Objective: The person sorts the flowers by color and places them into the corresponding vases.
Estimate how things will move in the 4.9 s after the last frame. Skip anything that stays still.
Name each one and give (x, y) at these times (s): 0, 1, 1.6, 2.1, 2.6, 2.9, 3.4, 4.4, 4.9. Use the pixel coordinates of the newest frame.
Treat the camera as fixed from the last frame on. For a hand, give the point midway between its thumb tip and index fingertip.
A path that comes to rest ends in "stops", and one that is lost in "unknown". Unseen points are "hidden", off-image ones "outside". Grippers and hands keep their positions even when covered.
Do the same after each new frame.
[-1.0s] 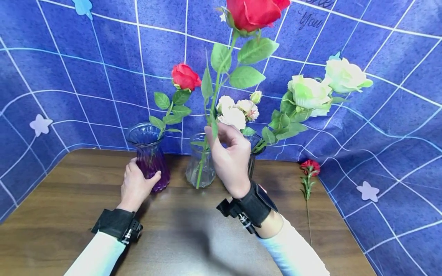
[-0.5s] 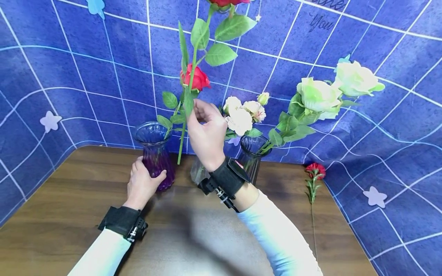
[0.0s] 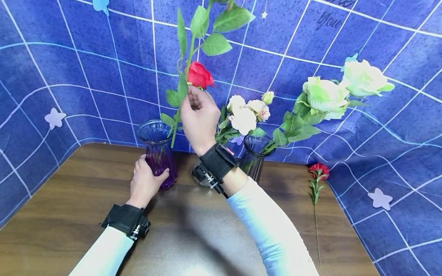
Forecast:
large open red rose: (191, 54) (197, 63) (193, 86) (191, 109) (188, 115) (185, 120) (180, 126) stops
right hand: (181, 92) (176, 98) (176, 122) (171, 133) (168, 131) (167, 137) (172, 153) (242, 178) (295, 178)

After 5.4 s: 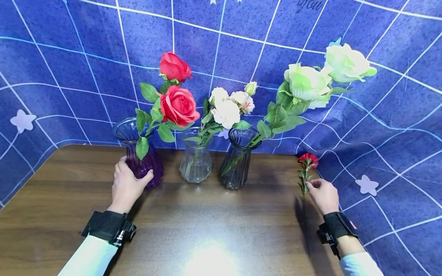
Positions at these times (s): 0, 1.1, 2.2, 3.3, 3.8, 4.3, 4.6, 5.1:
red carnation: (304, 185) (305, 184) (311, 181) (337, 164) (306, 142) (234, 110) (180, 68) (146, 43)
right hand: (304, 183) (301, 197) (304, 192) (313, 180) (278, 171) (214, 145) (164, 111) (133, 79)

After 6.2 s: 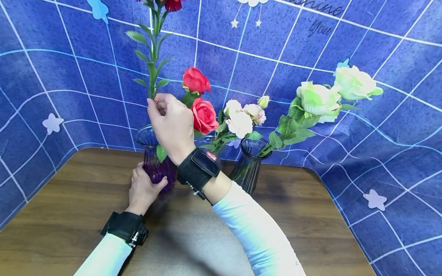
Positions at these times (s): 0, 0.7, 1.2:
red carnation: (153, 71) (165, 121) (156, 133)
right hand: (147, 101) (155, 141) (156, 137)

